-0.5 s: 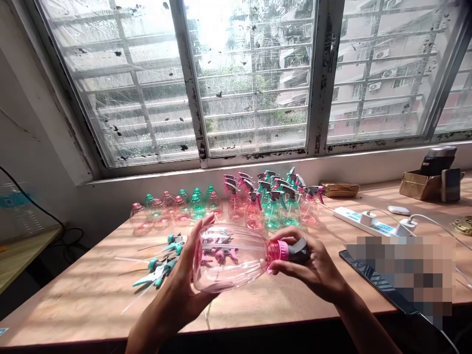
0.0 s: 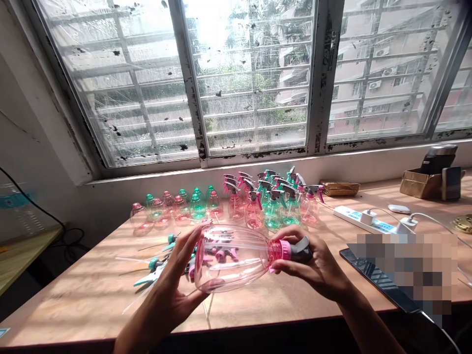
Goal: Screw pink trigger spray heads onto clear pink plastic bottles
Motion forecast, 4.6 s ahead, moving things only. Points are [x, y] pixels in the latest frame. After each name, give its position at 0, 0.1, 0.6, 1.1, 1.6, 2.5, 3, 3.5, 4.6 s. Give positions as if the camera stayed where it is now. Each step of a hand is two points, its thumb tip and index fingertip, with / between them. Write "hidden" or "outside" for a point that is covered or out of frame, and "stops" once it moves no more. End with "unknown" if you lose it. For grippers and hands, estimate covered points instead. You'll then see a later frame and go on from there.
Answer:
left hand: [214, 281]/[196, 230] [216, 296]/[194, 229] [211, 292]/[194, 232] [209, 280]/[195, 229] [214, 283]/[198, 228] [218, 301]/[206, 233] [215, 294]/[203, 233] [212, 289]/[199, 234] [212, 290]/[196, 232]

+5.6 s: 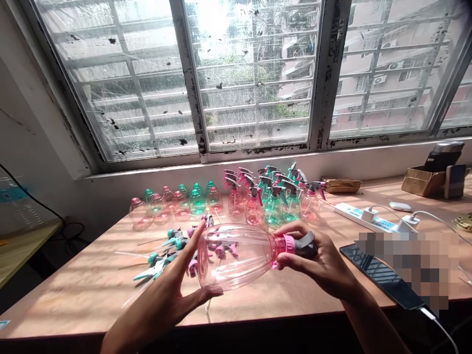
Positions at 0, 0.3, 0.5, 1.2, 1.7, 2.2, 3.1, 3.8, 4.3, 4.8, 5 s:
left hand: [212, 284]/[199, 227] [215, 294]/[205, 229] [214, 284]/[200, 226] [209, 282]/[199, 228] [209, 277]/[199, 227] [212, 282]/[195, 226] [218, 294]/[204, 228] [215, 286]/[202, 227] [216, 291]/[201, 229] [208, 275]/[198, 228] [214, 284]/[198, 227]

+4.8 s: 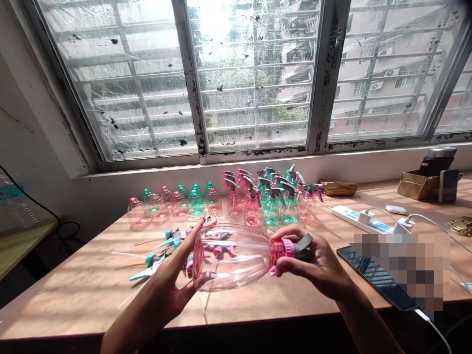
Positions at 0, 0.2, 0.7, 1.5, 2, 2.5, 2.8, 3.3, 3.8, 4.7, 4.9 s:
left hand: [206, 275]/[197, 228] [212, 285]/[197, 227] [210, 282]/[198, 227] [208, 272]/[194, 224] [210, 277]/[193, 226] [212, 278]/[195, 226] [218, 296]/[202, 226] [218, 288]/[201, 225] [217, 287]/[199, 228] [214, 287]/[197, 226] [214, 287]/[194, 227]
right hand: [274, 264]/[274, 244] [273, 266]/[275, 244] [273, 265]/[274, 244] [275, 267]/[275, 247] [272, 271]/[273, 250] [272, 266]/[273, 249] [272, 265]/[276, 246] [273, 262]/[274, 244] [275, 264]/[277, 247] [276, 279]/[276, 255] [276, 271]/[277, 251]

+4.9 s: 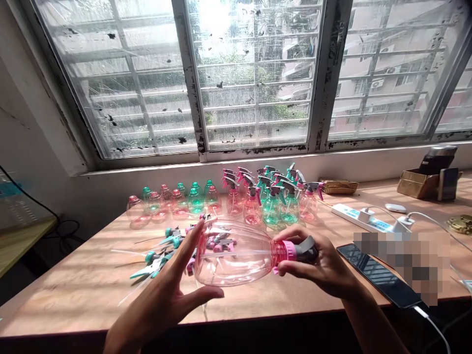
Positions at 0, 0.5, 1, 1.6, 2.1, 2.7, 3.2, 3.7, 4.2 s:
left hand: [213, 285]/[194, 224] [208, 275]/[193, 227] [212, 278]/[196, 226] [209, 275]/[197, 225] [212, 272]/[198, 222] [210, 277]/[195, 225] [209, 279]/[194, 225] [215, 283]/[198, 224] [219, 293]/[203, 225]

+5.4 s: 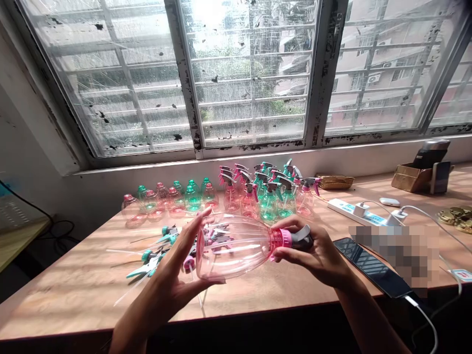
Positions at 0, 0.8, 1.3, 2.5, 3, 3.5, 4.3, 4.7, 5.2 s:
clear pink spray bottle with trigger head: [240, 245] [234, 246] [234, 246] [237, 243] [249, 241] [251, 228] [236, 233] [233, 236] [234, 238]
left hand: [217, 273]/[199, 217] [207, 271]/[184, 219] [204, 265]/[181, 220] unknown
right hand: [271, 255]/[273, 235] [272, 259]/[275, 238] [273, 257]/[274, 241] [275, 244]/[271, 245] [289, 240]/[283, 242] [289, 230]/[286, 236] [266, 254]/[272, 233] [268, 256]/[274, 235] [268, 259]/[275, 235]

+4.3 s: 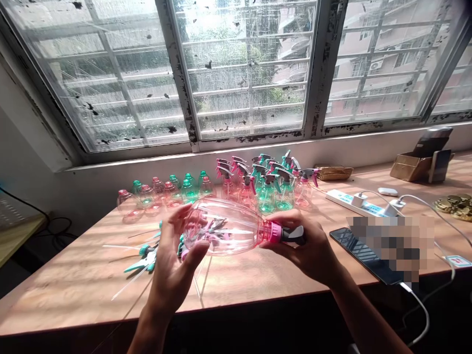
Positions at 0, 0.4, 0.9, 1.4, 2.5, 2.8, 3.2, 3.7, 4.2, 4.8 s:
clear pink spray bottle with trigger head: [230, 227] [227, 230] [228, 232] [226, 224] [225, 221] [228, 213] [225, 219] [223, 220] [221, 221] [220, 227]
left hand: [205, 236]/[191, 207] [207, 245]/[190, 203] [216, 256]/[189, 203] [213, 249]/[188, 204] [202, 239]/[193, 218] [201, 233]/[196, 215] [203, 235]/[200, 210] [206, 242]/[193, 211] [193, 232]/[190, 220] [195, 221]/[198, 200]
right hand: [262, 247]/[268, 226] [263, 250]/[270, 228] [264, 252]/[271, 228] [260, 248]/[268, 225] [257, 240]/[267, 221] [262, 238]/[270, 219] [255, 240]/[265, 222] [255, 243]/[261, 223] [248, 250]/[255, 226] [247, 249]/[251, 233]

